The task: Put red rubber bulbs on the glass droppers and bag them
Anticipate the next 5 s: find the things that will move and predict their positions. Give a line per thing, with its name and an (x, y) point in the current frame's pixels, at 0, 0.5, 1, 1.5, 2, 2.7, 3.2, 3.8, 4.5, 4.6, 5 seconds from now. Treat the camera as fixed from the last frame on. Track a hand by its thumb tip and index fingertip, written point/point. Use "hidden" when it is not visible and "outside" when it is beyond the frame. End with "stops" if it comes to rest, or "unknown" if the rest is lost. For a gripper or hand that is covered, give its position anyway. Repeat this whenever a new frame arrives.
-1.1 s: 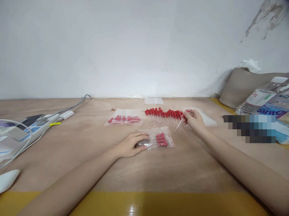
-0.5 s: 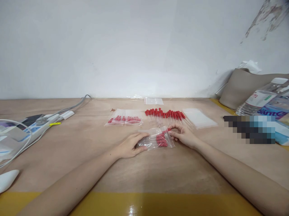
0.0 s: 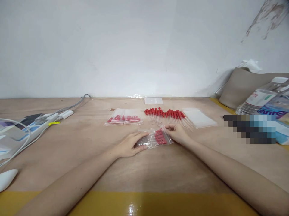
clear zip bag: (155, 139) (155, 140) (155, 139) (153, 126) (131, 126) (123, 116) stops
clear zip bag: hidden hidden hidden hidden hidden (195, 115) (145, 146) (145, 147) (149, 148) (148, 144) (148, 142)
glass dropper with red bulb: hidden hidden hidden hidden hidden hidden hidden (182, 118) (171, 127) (171, 130) (170, 127)
left hand: (147, 147)/(150, 134) (146, 147)/(150, 135) (146, 148)/(151, 136) (141, 130)/(142, 123) (135, 123)/(132, 117) (125, 116)/(124, 112) (137, 141)/(146, 131) (140, 147)/(151, 143) (143, 154)/(151, 140) (144, 151)/(149, 138) (145, 150)/(149, 136)
right hand: (161, 130)/(162, 131) (163, 134)/(163, 135) (162, 134)/(165, 136) (165, 125)/(161, 123) (170, 124)/(171, 127) (193, 115)/(195, 118) (163, 141)/(157, 144) (180, 117)/(181, 114) (174, 119)/(177, 110) (171, 125)/(173, 116) (170, 123)/(175, 118)

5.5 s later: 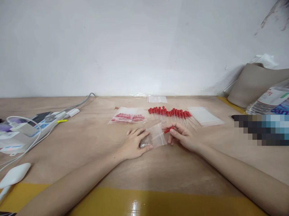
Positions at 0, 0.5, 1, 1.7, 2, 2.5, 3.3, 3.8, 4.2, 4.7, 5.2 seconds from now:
glass dropper with red bulb: (163, 133) (161, 137) (160, 137) (154, 140) (152, 141) (153, 142) stops
glass dropper with red bulb: hidden hidden hidden hidden hidden hidden (181, 119) (175, 126) (169, 130) (159, 136) (153, 139)
left hand: (152, 147)/(151, 132) (148, 148)/(150, 135) (148, 149)/(150, 135) (145, 149)/(149, 135) (145, 149)/(149, 134) (145, 149)/(149, 136) (146, 147)/(145, 141) (146, 147)/(147, 137) (146, 147)/(148, 134) (146, 147)/(148, 131) (146, 147)/(148, 131)
right hand: (171, 130)/(168, 129) (168, 132)/(167, 133) (165, 138)/(167, 136) (162, 136)/(165, 138) (163, 135)/(164, 142) (165, 135)/(168, 132) (179, 116)/(181, 118) (173, 122)/(179, 113) (171, 126)/(177, 124) (163, 138)/(165, 136) (162, 141)/(162, 140)

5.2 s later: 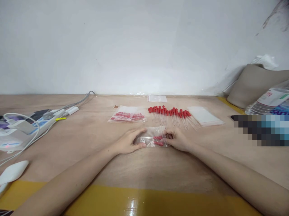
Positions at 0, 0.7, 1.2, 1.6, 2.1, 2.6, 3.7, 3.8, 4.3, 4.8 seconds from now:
glass dropper with red bulb: hidden (185, 117) (185, 118) (176, 125) (156, 136) (153, 137) (153, 137) (153, 137) hidden hidden
glass dropper with red bulb: hidden hidden hidden hidden hidden hidden (174, 124) (169, 127) (155, 135) (152, 135)
left hand: (146, 145)/(148, 130) (145, 145)/(144, 139) (145, 147)/(150, 139) (146, 146)/(149, 131) (147, 146)/(149, 127) (147, 146)/(150, 132) stops
right hand: (161, 140)/(161, 140) (181, 112)/(182, 110) (181, 108)/(184, 108) (180, 115)/(184, 116) (164, 135)/(166, 134) (170, 128)/(168, 129) (175, 121)/(177, 118) (174, 122)/(174, 121) (163, 133)/(165, 132) (172, 124)/(171, 124)

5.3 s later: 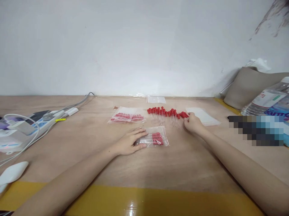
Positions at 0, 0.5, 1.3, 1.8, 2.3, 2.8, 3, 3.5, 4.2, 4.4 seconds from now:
clear zip bag: (152, 137) (152, 137) (152, 136) (152, 136) (152, 136) (155, 128) (155, 124) (135, 118) (130, 115) (130, 114)
clear zip bag: hidden hidden hidden hidden hidden hidden hidden hidden (197, 115) (190, 108)
glass dropper with red bulb: (186, 121) (175, 123) (156, 132) (151, 132) (150, 132) hidden hidden hidden hidden hidden
right hand: (185, 120)/(187, 114) (173, 122)/(180, 115) (161, 131)/(162, 130) (158, 130)/(160, 131) (160, 131)/(165, 134) (164, 124)/(163, 123) (165, 123)/(161, 120) (174, 121)/(175, 123) (195, 117)/(199, 119) (190, 111)/(192, 113)

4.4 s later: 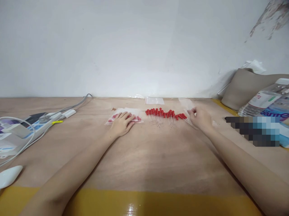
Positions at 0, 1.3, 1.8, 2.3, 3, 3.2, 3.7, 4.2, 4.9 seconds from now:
clear zip bag: (188, 110) (148, 139) (156, 142) (155, 142) (156, 140) (155, 140) (155, 141) (158, 139) (158, 140)
glass dropper with red bulb: hidden hidden (183, 120) (172, 127) (163, 137) (163, 136) (161, 139) (160, 143) (161, 146)
left hand: (134, 123)/(136, 117) (145, 151)/(151, 141) (151, 152)/(156, 143) (151, 152)/(155, 138) (151, 151)/(155, 135) (148, 149)/(152, 134) (149, 150)/(154, 136) (148, 151)/(153, 140) (147, 151)/(154, 142)
right hand: (188, 112)/(190, 114) (184, 120)/(187, 120) (181, 117)/(189, 110) (171, 124)/(177, 120) (170, 138)/(171, 135) (168, 137)/(170, 134) (167, 143)/(170, 139) (171, 142)/(168, 144) (172, 143)/(168, 144)

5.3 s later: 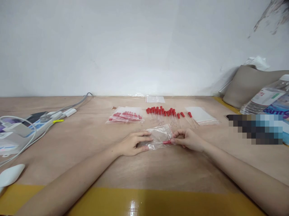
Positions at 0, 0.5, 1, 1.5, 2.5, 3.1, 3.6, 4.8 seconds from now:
glass dropper with red bulb: (185, 119) (185, 119) (184, 118) (181, 125) (161, 140) (159, 141) stops
glass dropper with red bulb: (179, 120) (179, 120) (179, 120) (179, 120) (179, 120) (179, 120) (182, 120) (165, 136)
left hand: (149, 149)/(154, 140) (148, 148)/(154, 140) (148, 148)/(154, 141) (148, 148)/(155, 139) (149, 148)/(155, 135) (149, 148)/(149, 143) (149, 148)/(151, 142) (149, 149)/(155, 134)
right hand: (171, 141)/(174, 140) (177, 129)/(177, 127) (184, 117)/(184, 110) (180, 122)/(186, 117) (170, 139)/(169, 139) (181, 121)/(181, 120) (180, 117)/(182, 113) (171, 137)/(169, 135)

